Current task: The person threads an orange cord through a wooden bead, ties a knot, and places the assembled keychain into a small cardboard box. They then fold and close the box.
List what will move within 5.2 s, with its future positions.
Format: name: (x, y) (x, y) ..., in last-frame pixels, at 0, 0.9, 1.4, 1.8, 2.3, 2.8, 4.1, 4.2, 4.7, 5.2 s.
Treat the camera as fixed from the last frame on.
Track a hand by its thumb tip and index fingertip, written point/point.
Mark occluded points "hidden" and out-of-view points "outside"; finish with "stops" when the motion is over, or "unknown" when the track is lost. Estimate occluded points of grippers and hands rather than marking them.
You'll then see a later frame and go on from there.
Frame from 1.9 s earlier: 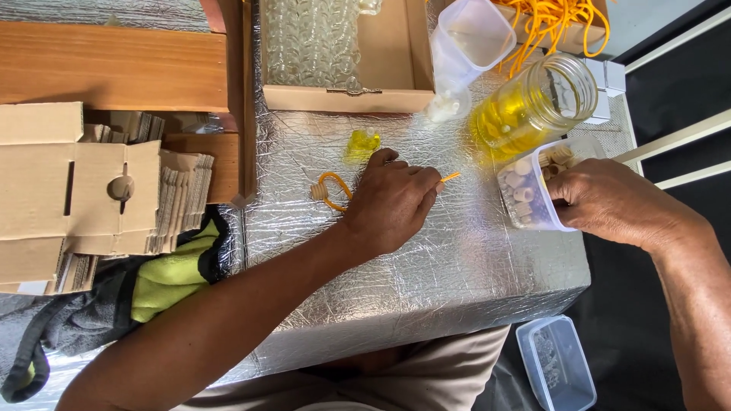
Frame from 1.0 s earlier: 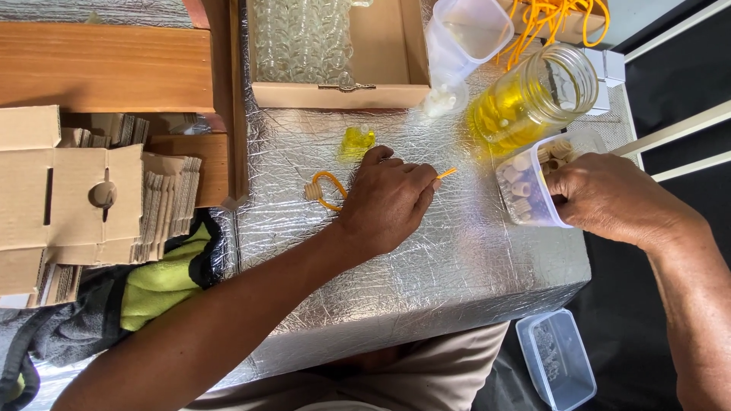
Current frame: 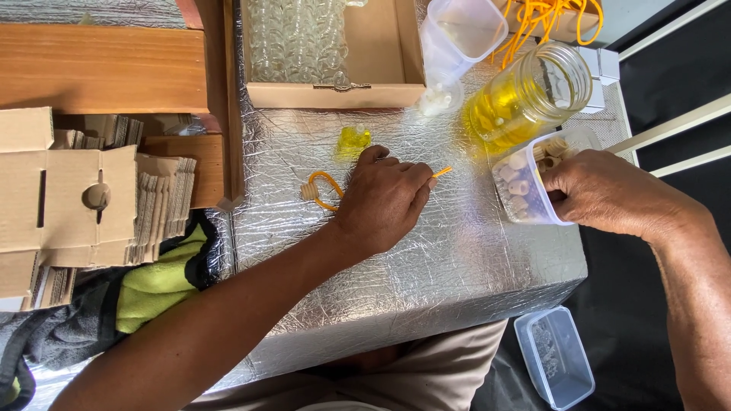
small wooden bead: hidden hidden hidden (531, 170) (450, 148) (450, 151) (438, 159) (439, 157) stops
left hand: (429, 181)/(420, 192) (428, 181)/(420, 191) (429, 180)/(419, 192) (433, 177)/(430, 187) (427, 168)/(431, 178) (429, 172)/(426, 181) (422, 175)/(422, 178) (423, 173)/(425, 174) (421, 169)/(432, 161) (422, 162)/(427, 160)
right hand: (539, 217)/(544, 226) (535, 218)/(548, 223) (560, 203)/(555, 201) (528, 169)/(546, 156) (452, 149)/(456, 139) (452, 151)/(456, 142) (439, 155)/(440, 151) (441, 152)/(439, 153) (449, 154)/(450, 146) (446, 151)/(445, 145)

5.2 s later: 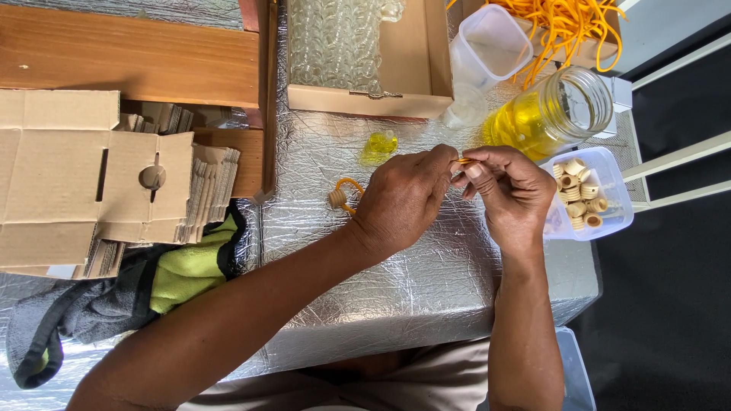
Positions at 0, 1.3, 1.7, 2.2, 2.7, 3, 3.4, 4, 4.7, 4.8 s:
left hand: (448, 171)/(453, 169) (451, 168)/(459, 163) (449, 165)/(459, 170) (446, 166)/(457, 168) (452, 172)/(459, 173) (454, 175)/(460, 176) (454, 173)/(458, 175) (452, 173)/(456, 175) (458, 166)/(468, 162) (457, 167)/(467, 165)

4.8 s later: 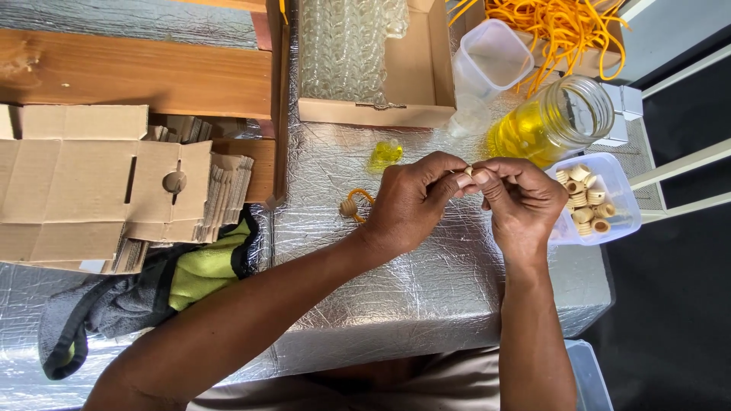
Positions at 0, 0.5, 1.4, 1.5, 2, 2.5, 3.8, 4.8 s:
orange cord with wooden cap: (362, 201) (466, 189) (495, 225) (493, 229) (459, 159) (465, 150) (465, 156) (482, 158)
small wooden bead: (469, 170) (475, 187) (486, 221) (487, 220) (477, 185) (467, 151) hidden (468, 156)
left hand: (459, 174)/(468, 171) (470, 192)/(481, 185) (476, 225)/(489, 220) (479, 223)/(489, 220) (459, 169)/(450, 123) (461, 157)/(466, 116) (462, 160)/(470, 144) (453, 160)/(465, 144)
right hand: (472, 168)/(475, 167) (537, 168)/(522, 173) (609, 233)/(619, 213) (533, 224)/(534, 197) (472, 156)/(472, 163) (480, 136)/(479, 150) (472, 140)/(474, 157) (473, 152)/(487, 137)

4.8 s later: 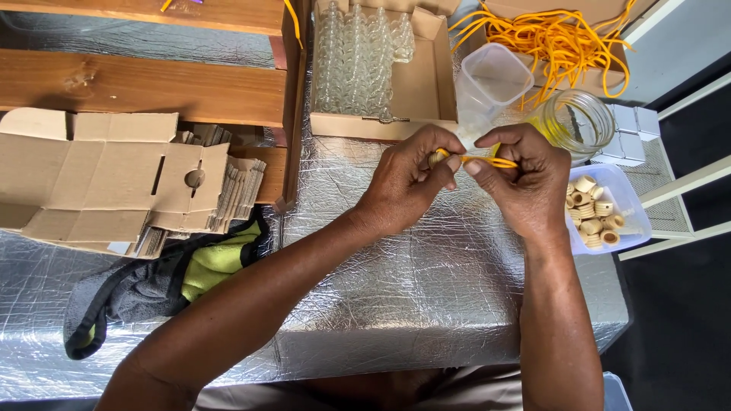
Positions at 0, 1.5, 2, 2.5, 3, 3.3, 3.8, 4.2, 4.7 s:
orange cord with wooden cap: (477, 161) (467, 156) (471, 158) (467, 164) (456, 163) (463, 158) (479, 172) (456, 133) (423, 144)
small wooden bead: (464, 160) (462, 155) (460, 154) (457, 159) (454, 162) (452, 154) (448, 140) (445, 128) hidden
small glass bottle of yellow liquid: (386, 163) (386, 163) (386, 163) (386, 163) (386, 163) (386, 163) (386, 163) (386, 163) (407, 165)
left hand: (449, 163)/(459, 147) (439, 172)/(462, 126) (450, 172)/(465, 142) (447, 171)/(461, 138) (456, 171)/(461, 159) (457, 163)/(458, 161) (454, 160)/(459, 96) (409, 148)/(390, 144) (411, 170)/(405, 153)
right hand: (470, 156)/(482, 142) (456, 163)/(461, 154) (455, 154)/(459, 157) (456, 163)/(456, 159) (457, 154)/(461, 173) (477, 145)/(475, 172) (450, 165)/(445, 146) (429, 137)/(431, 127) (415, 145)/(408, 136)

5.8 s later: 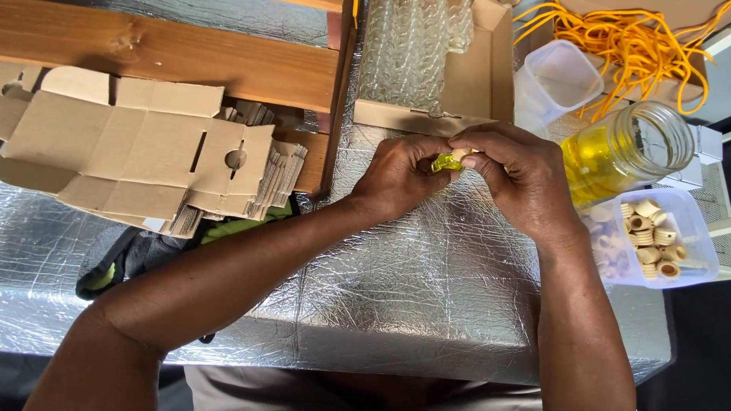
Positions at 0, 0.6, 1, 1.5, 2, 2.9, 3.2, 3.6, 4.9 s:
orange cord with wooden cap: (468, 152) (486, 159) (491, 169) (491, 168) (484, 169) (478, 136) (478, 142) (476, 146) (482, 171)
left hand: (457, 173)/(461, 151) (460, 174)/(464, 162) (452, 178)/(454, 168) (447, 178)/(455, 162) (445, 177)/(455, 161) (447, 170)/(451, 152) (444, 173)/(454, 154) (443, 165)/(448, 152) (446, 175)/(454, 160)
right hand: (461, 146)/(451, 138) (453, 166)/(460, 131) (461, 162)/(468, 156) (461, 161)/(470, 160) (453, 165)/(467, 158) (491, 155)/(496, 99) (505, 125)/(492, 117) (509, 149)/(495, 142) (449, 168)/(457, 153)

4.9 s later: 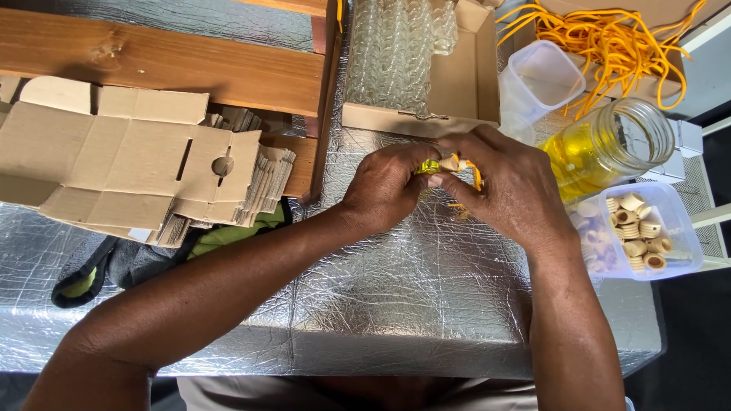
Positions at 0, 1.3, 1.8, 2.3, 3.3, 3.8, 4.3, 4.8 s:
orange cord with wooden cap: (469, 170) (464, 204) (462, 220) (471, 139) (475, 168) (466, 163) (456, 161) (461, 150)
small wooden bead: (463, 164) hidden hidden (453, 140) hidden hidden hidden hidden
left hand: (436, 176)/(443, 161) (442, 184)/(449, 171) (434, 181)/(444, 160) (435, 166)/(435, 141) (450, 185)/(457, 179) (435, 185)/(445, 142) (436, 185)/(440, 138) (439, 179)/(439, 153)
right hand: (438, 168)/(445, 154) (432, 167)/(462, 173) (447, 142)/(462, 177) (466, 136)/(459, 129) (463, 143)/(472, 129) (444, 157)/(461, 166) (432, 148)/(451, 177) (443, 139)/(460, 162)

